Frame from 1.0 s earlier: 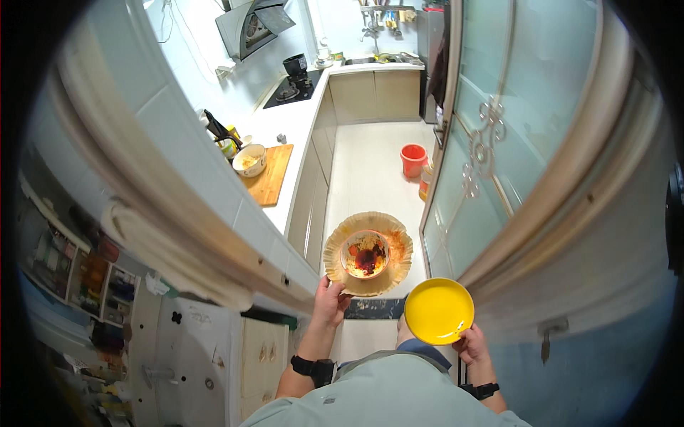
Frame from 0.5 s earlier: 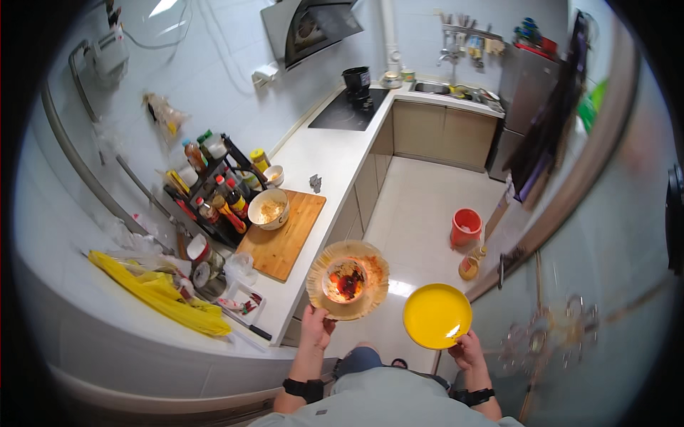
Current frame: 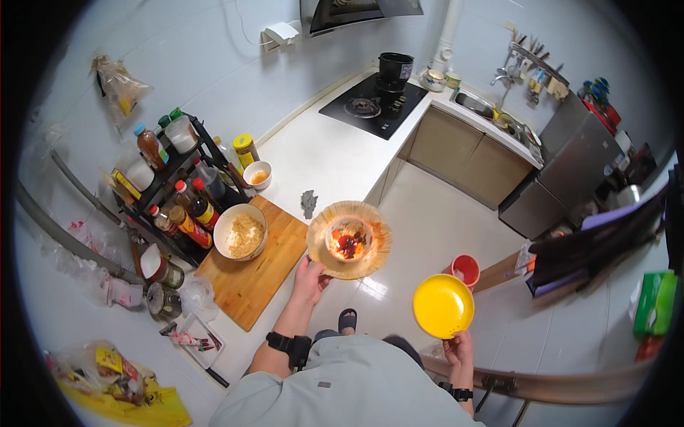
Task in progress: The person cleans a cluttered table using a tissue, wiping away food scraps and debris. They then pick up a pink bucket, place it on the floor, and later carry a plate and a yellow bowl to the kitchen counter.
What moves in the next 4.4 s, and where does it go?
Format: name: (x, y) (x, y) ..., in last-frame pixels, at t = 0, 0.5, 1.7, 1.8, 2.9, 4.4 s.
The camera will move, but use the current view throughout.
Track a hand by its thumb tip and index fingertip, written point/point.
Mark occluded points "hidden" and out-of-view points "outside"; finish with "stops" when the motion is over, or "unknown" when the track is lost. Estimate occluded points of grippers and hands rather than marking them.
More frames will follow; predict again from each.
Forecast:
tan plate with small bowl of food scraps: (348, 240) (329, 190) (303, 159) (302, 157) (287, 149) (287, 149)
shallow yellow bowl: (444, 306) (401, 175) (357, 132) (357, 132) (357, 132) hidden
left hand: (324, 264)/(321, 253) (313, 217)/(309, 213) (306, 176)/(297, 179) (305, 175)/(295, 178) (297, 173)/(299, 179) outside
right hand: (455, 331)/(456, 320) (424, 200)/(422, 194) (401, 156)/(399, 159) (406, 158)/(403, 161) (400, 156)/(394, 158) (291, 342)/(282, 345)

